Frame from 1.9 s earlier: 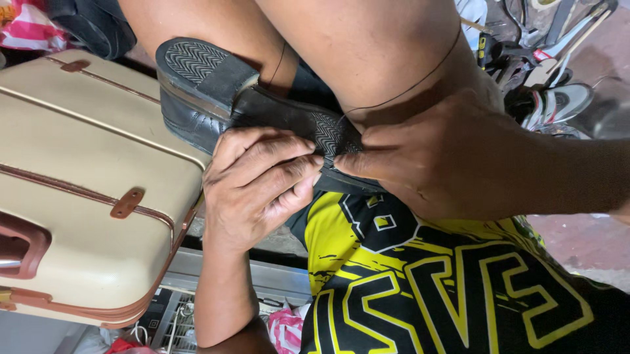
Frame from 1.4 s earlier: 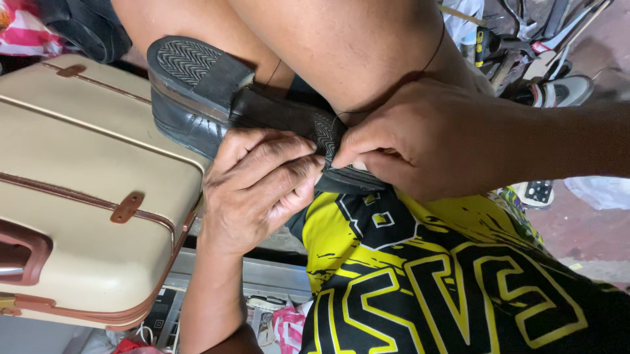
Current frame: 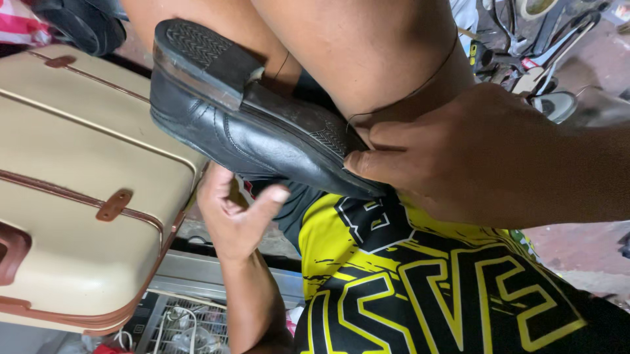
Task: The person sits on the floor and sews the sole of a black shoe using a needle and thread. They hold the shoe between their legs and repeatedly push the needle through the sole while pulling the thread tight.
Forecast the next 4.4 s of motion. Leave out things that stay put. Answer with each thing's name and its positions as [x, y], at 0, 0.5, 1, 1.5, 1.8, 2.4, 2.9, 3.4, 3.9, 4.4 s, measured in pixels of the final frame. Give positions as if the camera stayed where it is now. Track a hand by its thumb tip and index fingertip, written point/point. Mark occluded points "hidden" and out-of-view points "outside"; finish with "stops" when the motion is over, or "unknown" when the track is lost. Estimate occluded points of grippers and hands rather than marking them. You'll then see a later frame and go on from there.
black leather shoe: [256, 126] [259, 115] [265, 114] [268, 116] [271, 119] [273, 114] [269, 124] [293, 131] [300, 114] [303, 113]
sewing awl needle: hidden [360, 141] [367, 143] [374, 145] [378, 146] [371, 146] [384, 153] [428, 128] [445, 121] [446, 142]
left hand: [275, 186]/[251, 149] [326, 177]/[317, 140] [342, 158]/[324, 134] [344, 154]/[327, 133] [347, 155]/[327, 130] [342, 158]/[328, 133] [318, 180]/[316, 152] [322, 172]/[322, 144] [336, 166]/[338, 147] [363, 188]/[357, 166]
right hand: [415, 187]/[356, 156] [416, 174]/[360, 146] [415, 160]/[377, 136] [407, 152]/[384, 136] [391, 156]/[387, 147] [384, 152]/[397, 147] [400, 160]/[377, 155] [418, 143]/[385, 142] [441, 136]/[407, 135] [421, 166]/[450, 150]

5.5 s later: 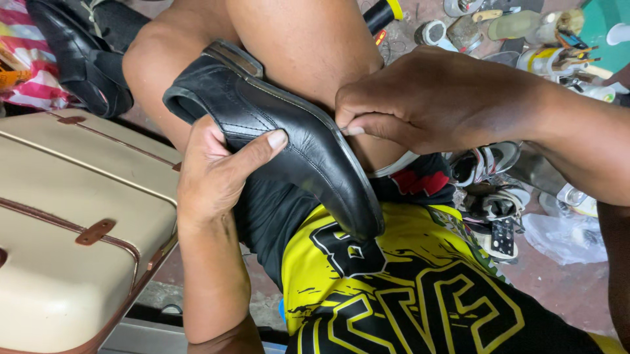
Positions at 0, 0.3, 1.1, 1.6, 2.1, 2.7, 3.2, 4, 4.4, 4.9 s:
black leather shoe: [283, 133] [287, 132] [268, 114] [299, 118] [346, 114] [307, 123] [284, 134] [273, 136] [271, 139] [276, 126]
sewing awl needle: [345, 131] [349, 134] [357, 141] [423, 132] [458, 132] [408, 141] [398, 127] [381, 126] [373, 125] [398, 118]
black thread: hidden hidden hidden [220, 152] [250, 157] [342, 119] [401, 95] [388, 95] [388, 93] [377, 139]
left hand: [280, 140]/[283, 122] [287, 141]/[291, 125] [285, 169]/[288, 149] [136, 133]/[131, 133] [198, 150]/[199, 157] [275, 139]/[278, 144] [286, 152]/[291, 137] [275, 159]/[280, 144] [266, 161]/[276, 142] [247, 145]/[254, 127]
right hand: [359, 133]/[354, 128] [356, 133]/[356, 131] [369, 144]/[361, 144] [409, 149]/[390, 148] [438, 153]/[419, 147] [417, 147]/[388, 145] [403, 144]/[381, 141] [391, 158]/[374, 142] [381, 154]/[390, 131] [424, 130]/[451, 114]

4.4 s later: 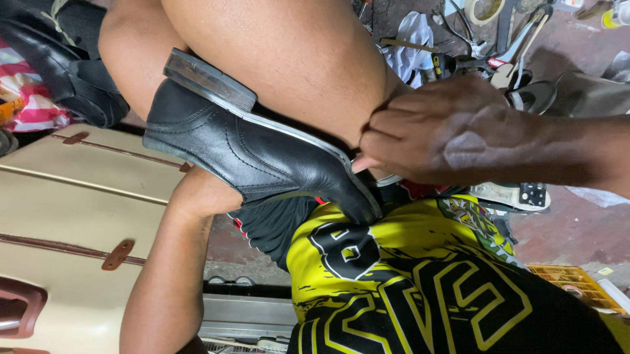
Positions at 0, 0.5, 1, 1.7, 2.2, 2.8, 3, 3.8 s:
black leather shoe: [264, 148] [257, 152] [253, 158] [243, 159] [249, 157] [248, 156] [251, 155] [256, 152]
sewing awl needle: [352, 162] [380, 154] [410, 144] [378, 191] [382, 193] [388, 196] [379, 198] [376, 181]
black thread: [385, 81] [372, 147] [389, 159] [392, 126] [342, 170] [379, 120] [382, 99] [369, 147]
left hand: [262, 172]/[270, 150] [230, 179]/[233, 159] [376, 176]/[376, 149] [336, 187]/[350, 138] [373, 216]/[348, 99] [388, 204]/[355, 78] [378, 200]/[365, 107] [242, 183]/[253, 170]
right hand: [373, 174]/[382, 144] [423, 137]/[457, 111] [406, 172]/[426, 138] [394, 195]/[390, 189] [361, 154]/[349, 137] [419, 150]/[394, 118] [386, 181]/[357, 148] [346, 213]/[333, 152]

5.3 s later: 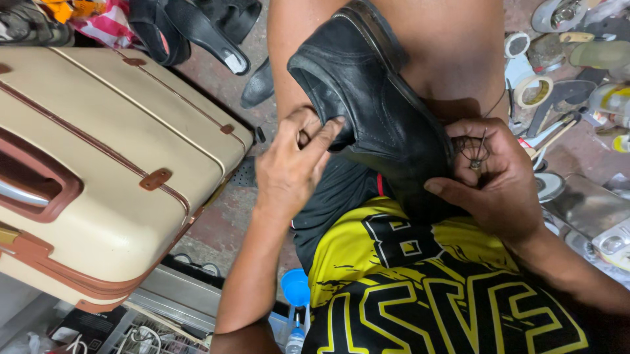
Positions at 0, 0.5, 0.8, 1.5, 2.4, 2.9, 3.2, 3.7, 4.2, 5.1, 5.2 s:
black leather shoe: [379, 113] [374, 113] [379, 111] [359, 94] [346, 98] [329, 116] [330, 117] [331, 119] [323, 138] [364, 114] [360, 117]
sewing awl needle: [475, 163] [476, 162] [478, 159] [484, 130] [497, 129] [460, 130] [490, 121] [607, 26] [514, 51] [572, 145] [560, 159]
black thread: [472, 148] [474, 148] [476, 146] [464, 105] [470, 100] [445, 113] [452, 111] [548, 28] [511, 46] [528, 79] [528, 87]
left hand: [329, 148]/[334, 123] [298, 128]/[306, 124] [348, 139]/[351, 134] [164, 81]/[157, 112] [293, 138]/[323, 119] [313, 124]/[318, 108] [302, 136]/[310, 109] [319, 142]/[327, 120] [306, 169]/[313, 146] [369, 144]/[367, 136] [361, 148]/[360, 136]
right hand: [432, 186]/[452, 136] [429, 185]/[443, 135] [427, 187]/[444, 134] [410, 177]/[417, 126] [414, 178]/[422, 124] [451, 199]/[442, 118] [443, 174]/[438, 139] [510, 95]/[500, 125] [445, 104]/[463, 131] [490, 121]/[479, 143] [483, 134]/[474, 146]

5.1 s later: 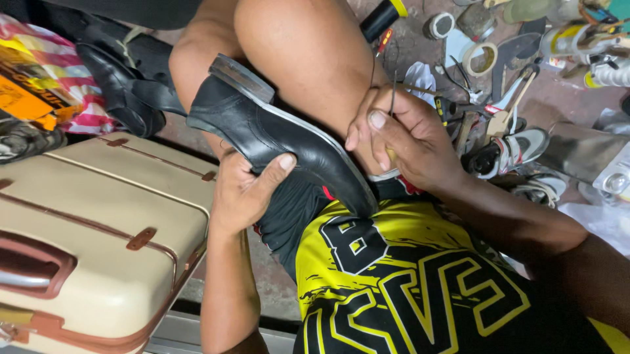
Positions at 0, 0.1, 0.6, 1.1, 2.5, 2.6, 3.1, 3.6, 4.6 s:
black leather shoe: [281, 136] [275, 139] [285, 166] [293, 175] [275, 175] [278, 177] [297, 188] [289, 185] [308, 204]
sewing awl needle: [391, 123] [396, 127] [384, 188] hidden [376, 167] [385, 166] [379, 164] [365, 152] hidden
black thread: [373, 74] [381, 75] [414, 115] hidden [371, 121] stops
left hand: [291, 160]/[293, 152] [282, 165]/[284, 155] [301, 215]/[295, 178] [285, 230]/[269, 163] [295, 184]/[273, 162] [287, 189]/[263, 166] [270, 222]/[267, 195] [248, 245]/[230, 241] [307, 210]/[296, 194]
right hand: [373, 114]/[373, 133] [377, 125]/[375, 136] [357, 242]/[345, 157] [452, 142]/[444, 140] [358, 180]/[361, 166] [361, 190]/[360, 161] [361, 208]/[348, 164] [353, 209]/[336, 160] [341, 205]/[330, 177]

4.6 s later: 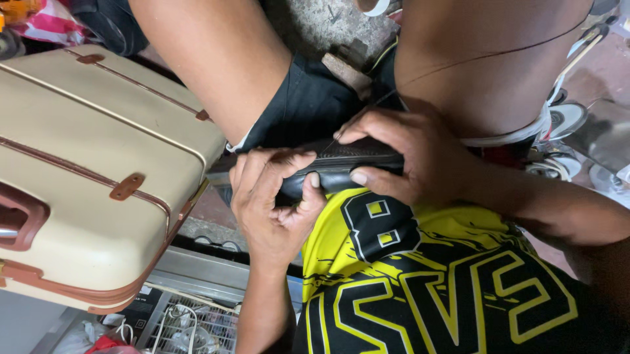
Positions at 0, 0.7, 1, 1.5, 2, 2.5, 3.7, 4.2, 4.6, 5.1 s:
black leather shoe: [320, 169] [309, 170] [310, 170] [312, 170] [312, 170] [313, 171] [303, 169] stops
left hand: [319, 176]/[308, 155] [326, 175]/[322, 157] [327, 172]/[325, 154] [333, 173]/[329, 157] [330, 176]/[331, 155] [324, 173]/[330, 154] [327, 207]/[321, 195] [328, 207]/[319, 185] [329, 204]/[323, 186] [333, 199]/[327, 190]
right hand: [360, 175]/[351, 138] [355, 164]/[344, 144] [354, 165]/[345, 140] [352, 164]/[350, 150] [356, 166]/[350, 147] [354, 172]/[352, 149] [365, 214]/[346, 155] [363, 214]/[348, 155] [363, 211]/[350, 156] [359, 210]/[341, 156]

